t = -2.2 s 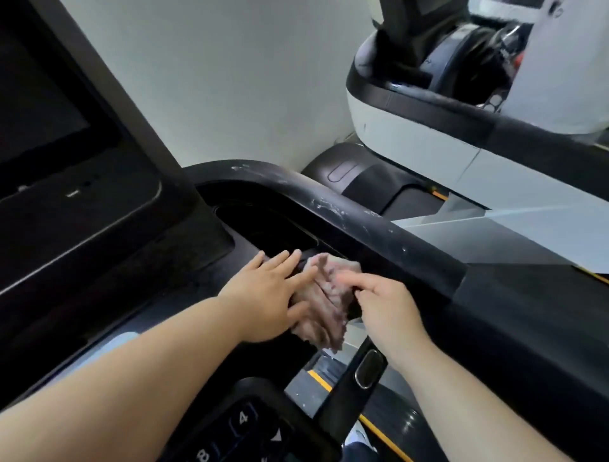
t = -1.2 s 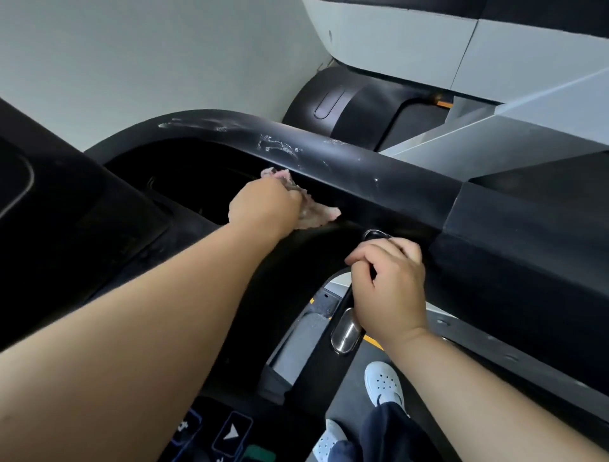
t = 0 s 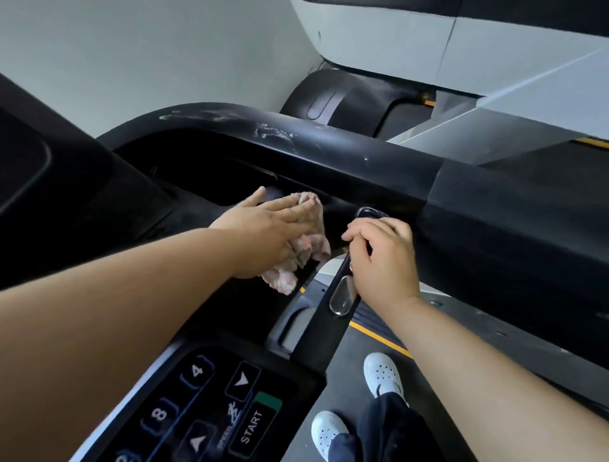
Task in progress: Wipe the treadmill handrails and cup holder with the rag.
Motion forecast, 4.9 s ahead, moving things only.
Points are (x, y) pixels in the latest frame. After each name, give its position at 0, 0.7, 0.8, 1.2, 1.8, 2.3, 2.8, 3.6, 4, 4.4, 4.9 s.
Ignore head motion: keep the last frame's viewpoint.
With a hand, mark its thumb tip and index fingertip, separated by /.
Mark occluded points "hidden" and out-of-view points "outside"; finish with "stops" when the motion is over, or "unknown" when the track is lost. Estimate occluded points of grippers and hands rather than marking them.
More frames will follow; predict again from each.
pink and white rag: (303, 240) (246, 229) (240, 230) (147, 287) (75, 348) (195, 249) (129, 321) (108, 317) outside outside outside
left hand: (290, 248)/(318, 218) (234, 220)/(231, 192) (228, 227)/(223, 196) (127, 293)/(121, 240) (49, 369)/(47, 296) (183, 243)/(167, 202) (122, 377)/(116, 303) (131, 356)/(81, 288) outside outside outside
right hand: (363, 237)/(345, 241) (273, 254)/(254, 211) (272, 253)/(255, 211) (257, 252)/(238, 209) (260, 257)/(241, 210) (261, 233)/(239, 214) (231, 196)/(208, 208) (194, 225)/(166, 243) (94, 314)/(63, 343) outside outside

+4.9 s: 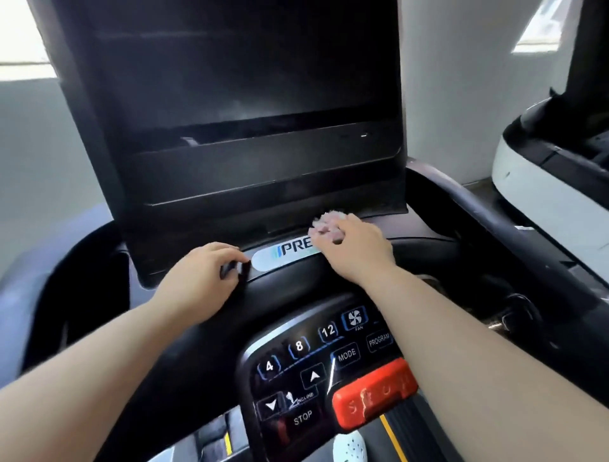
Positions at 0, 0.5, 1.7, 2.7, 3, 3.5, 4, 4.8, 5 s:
pink and white rag: (328, 227) (366, 220) (206, 266) (167, 294) (216, 277) (129, 354) (179, 293) (72, 440) (80, 446)
left hand: (234, 271)/(248, 264) (217, 280)/(229, 264) (175, 298)/(187, 258) (117, 309)/(151, 290) (123, 333)/(153, 286) (90, 315)/(120, 283) (200, 317)/(175, 270) (113, 379)/(80, 369) (112, 389)/(55, 412)
right hand: (312, 232)/(321, 219) (369, 237)/(368, 213) (200, 276)/(209, 257) (178, 302)/(175, 289) (230, 287)/(214, 275) (154, 351)/(139, 306) (200, 319)/(189, 314) (199, 309)/(195, 302) (198, 307)/(196, 301)

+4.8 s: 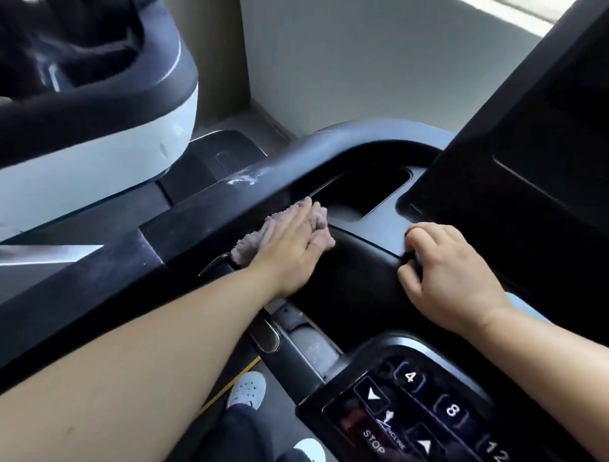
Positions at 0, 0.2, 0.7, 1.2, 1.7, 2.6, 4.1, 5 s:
pink and white rag: (281, 233) (278, 241) (267, 214) (287, 247) (310, 218) (374, 214) hidden (289, 217)
left hand: (325, 233)/(319, 208) (317, 237)/(290, 212) (339, 202)/(333, 203) (274, 260)/(274, 218) (290, 237)/(311, 204) (369, 221)/(389, 187) (331, 200)/(332, 203) (294, 220)/(298, 221)
right hand: (410, 266)/(416, 259) (412, 265)/(418, 260) (410, 263)/(416, 258) (409, 262)/(421, 260) (412, 261)/(419, 259) (456, 211)/(479, 160) (413, 239)/(426, 205) (408, 237)/(415, 212)

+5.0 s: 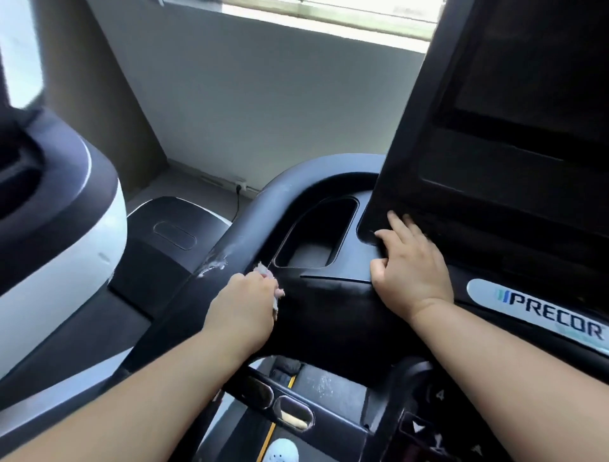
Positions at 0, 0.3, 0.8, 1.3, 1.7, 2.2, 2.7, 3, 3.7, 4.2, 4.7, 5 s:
pink and white rag: (270, 286) (338, 254) (335, 250) (357, 206) (327, 267) (307, 244) (338, 192) (324, 200) (286, 220) (255, 238) (302, 289) (363, 308)
left hand: (276, 287)/(280, 285) (342, 248)/(338, 255) (326, 249)/(338, 241) (353, 206)/(353, 216) (311, 262)/(308, 268) (313, 231)/(313, 227) (334, 226)/(333, 218) (306, 233)/(318, 232) (297, 230)/(302, 235) (282, 265)/(284, 257) (322, 297)/(303, 277) (349, 320)/(369, 301)
right hand: (380, 262)/(375, 236) (382, 264)/(379, 244) (383, 264)/(380, 248) (385, 263)/(382, 251) (385, 267)/(382, 252) (385, 266)/(383, 254) (386, 265)/(382, 254) (386, 264)/(384, 255) (385, 264)/(384, 253) (382, 259)/(382, 245) (463, 259)/(446, 253) (454, 265)/(442, 268)

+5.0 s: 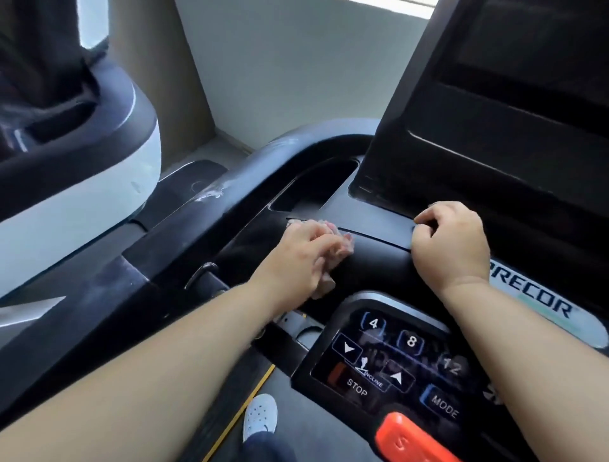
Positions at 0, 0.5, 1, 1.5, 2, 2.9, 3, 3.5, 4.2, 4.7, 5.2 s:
pink and white rag: (331, 250) (314, 253) (357, 250) (279, 238) (307, 211) (337, 107) (350, 111) (373, 137) (383, 136) (317, 135) (363, 133)
left hand: (315, 257)/(339, 245) (309, 271)/(328, 262) (349, 263)/(374, 233) (250, 233)/(266, 224) (257, 198)/(271, 195) (342, 85)/(348, 92) (352, 92)/(360, 83) (364, 136)/(379, 118) (378, 149)/(396, 122) (327, 147)/(308, 135) (361, 147)/(372, 123)
right hand: (428, 224)/(415, 224) (421, 230)/(414, 230) (393, 216)/(373, 215) (290, 236)/(296, 216) (322, 214)/(319, 202) (355, 76)/(349, 60) (383, 84)/(375, 63) (400, 98)/(413, 62) (399, 101)/(414, 62) (398, 102)/(413, 62) (373, 116)/(374, 106)

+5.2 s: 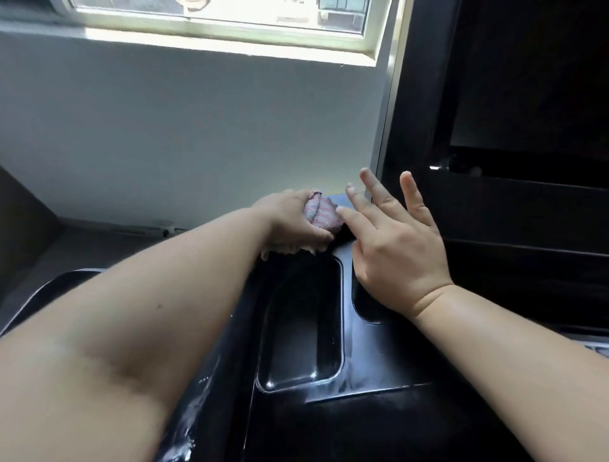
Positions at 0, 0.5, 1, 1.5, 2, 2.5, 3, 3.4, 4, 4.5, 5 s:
pink and white rag: (319, 217) (265, 259) (278, 243) (256, 279) (218, 410) (225, 336) (240, 316) outside (230, 384) (197, 429) outside
left hand: (332, 240)/(318, 198) (276, 278)/(236, 238) (301, 254)/(260, 195) (264, 297)/(228, 245) (242, 427)/(155, 370) (255, 346)/(187, 296) (252, 342)/(197, 286) outside/(146, 446) (247, 386)/(216, 330) (214, 429)/(149, 376) outside
right hand: (365, 222)/(350, 203) (352, 245)/(336, 229) (339, 290)/(316, 264) (334, 298)/(318, 277) (318, 310)/(288, 285) (316, 313)/(290, 280) (310, 306)/(287, 273) (291, 379)/(234, 339) (331, 369)/(309, 353) (328, 371)/(309, 358) (311, 407)/(304, 393)

